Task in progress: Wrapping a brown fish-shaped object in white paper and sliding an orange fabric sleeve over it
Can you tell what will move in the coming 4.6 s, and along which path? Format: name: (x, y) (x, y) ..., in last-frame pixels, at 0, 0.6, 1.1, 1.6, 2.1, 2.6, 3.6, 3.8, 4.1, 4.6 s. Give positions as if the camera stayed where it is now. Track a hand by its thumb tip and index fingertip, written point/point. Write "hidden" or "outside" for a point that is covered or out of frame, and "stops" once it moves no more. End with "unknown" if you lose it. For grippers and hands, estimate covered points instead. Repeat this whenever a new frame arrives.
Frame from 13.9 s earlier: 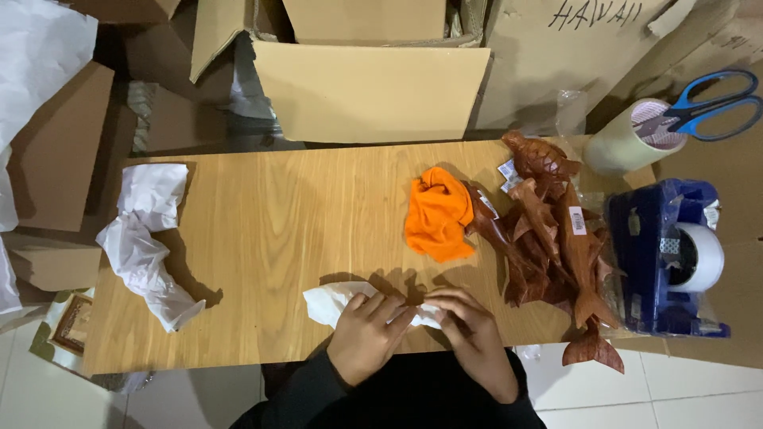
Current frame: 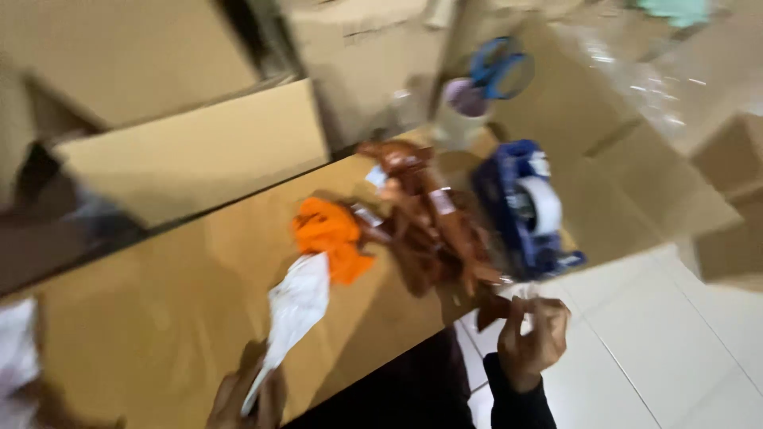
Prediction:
fish figure wrapped in white paper: (292, 315) (294, 304) (227, 345) (229, 348) (233, 346) (234, 348) (245, 342) (257, 337) (255, 342) (256, 346)
left hand: (272, 372)/(269, 349) (258, 359)/(254, 341) (202, 378)/(155, 410) (215, 377)/(198, 365) (225, 398)/(200, 373) (211, 386)/(198, 379) (213, 374)/(195, 372) (218, 371)/(195, 373) (238, 372)/(202, 371) (244, 389)/(204, 375)
right hand: (523, 300)/(524, 302) (315, 368)/(317, 360) (271, 372)/(275, 358) (243, 370)/(251, 362) (233, 376)/(237, 362) (220, 381)/(234, 368) (232, 371)/(236, 348) (247, 369)/(248, 342) (245, 368)/(245, 356) (242, 383)/(228, 376)

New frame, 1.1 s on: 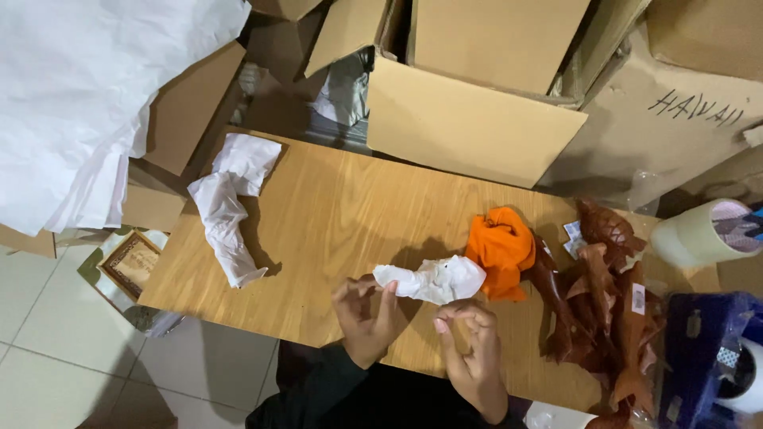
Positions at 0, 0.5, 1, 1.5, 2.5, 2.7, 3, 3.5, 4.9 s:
fish figure wrapped in white paper: (432, 280) (434, 284) (432, 284) (430, 286) (433, 287) (434, 290) (434, 293) (433, 297) (372, 278)
left hand: (392, 288)/(363, 284) (408, 295)/(409, 278) (402, 315)/(405, 284) (394, 299)/(390, 286) (399, 291)/(388, 279) (396, 291)/(381, 280) (408, 304)/(386, 283) (400, 319)/(387, 286) (364, 298)/(345, 288)
right hand: (441, 325)/(454, 318) (429, 307)/(439, 306) (410, 304)/(420, 297) (403, 301)/(422, 300) (408, 300)/(415, 286) (409, 306)/(415, 288) (409, 304)/(414, 296) (405, 314)/(398, 301) (464, 318)/(468, 313)

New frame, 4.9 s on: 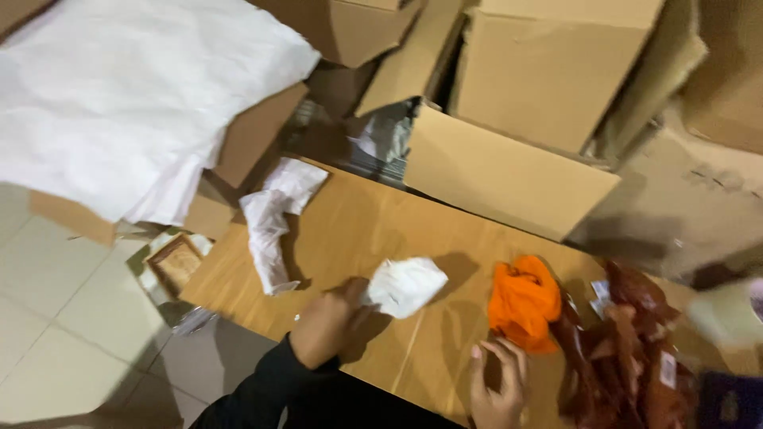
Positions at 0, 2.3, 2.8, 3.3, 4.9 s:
fish figure wrapped in white paper: (391, 291) (222, 237) stops
orange cloth: (525, 302) (525, 302) (525, 302) (525, 302) (472, 404)
brown wooden dolphin figure: (573, 337) (573, 337) (573, 337) (573, 337) (504, 304)
right hand: (477, 348)/(482, 344) (450, 343)/(464, 330) (449, 342)/(462, 331) (434, 333)/(455, 320) (480, 381)/(458, 352)

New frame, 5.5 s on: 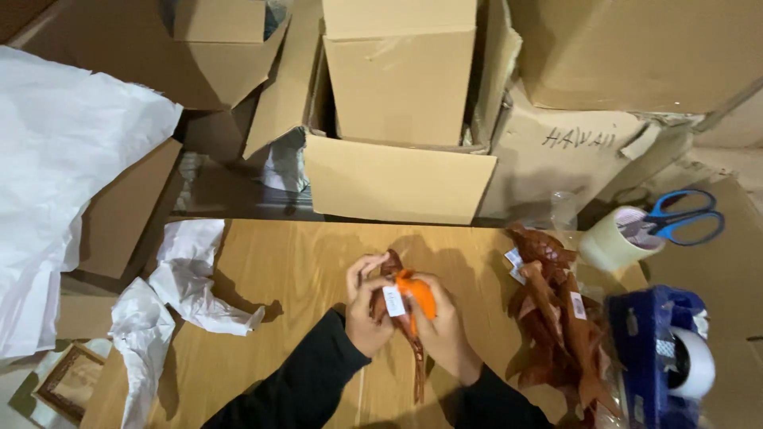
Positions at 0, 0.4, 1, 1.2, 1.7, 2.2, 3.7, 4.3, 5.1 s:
orange cloth: (417, 297) (437, 293) (457, 271) (456, 278) (464, 282) (512, 271) (481, 308) (481, 291) (491, 295)
brown wooden dolphin figure: (399, 309) (410, 282) (441, 308) (442, 312) (448, 314) (460, 296) (421, 284) (436, 307) (434, 295)
left hand: (382, 299)/(391, 285) (425, 306)/(415, 260) (448, 323)/(451, 323) (453, 322)/(450, 328) (454, 326)/(451, 349) (456, 325)/(464, 295) (435, 303)/(420, 256) (437, 323)/(443, 277) (437, 316)/(438, 273)
right hand: (415, 294)/(413, 282) (431, 303)/(439, 285) (474, 282)/(462, 277) (472, 283)/(453, 277) (478, 274)/(470, 270) (536, 274)/(532, 260) (518, 316)/(510, 296) (492, 277)/(478, 289) (523, 266)/(503, 266)

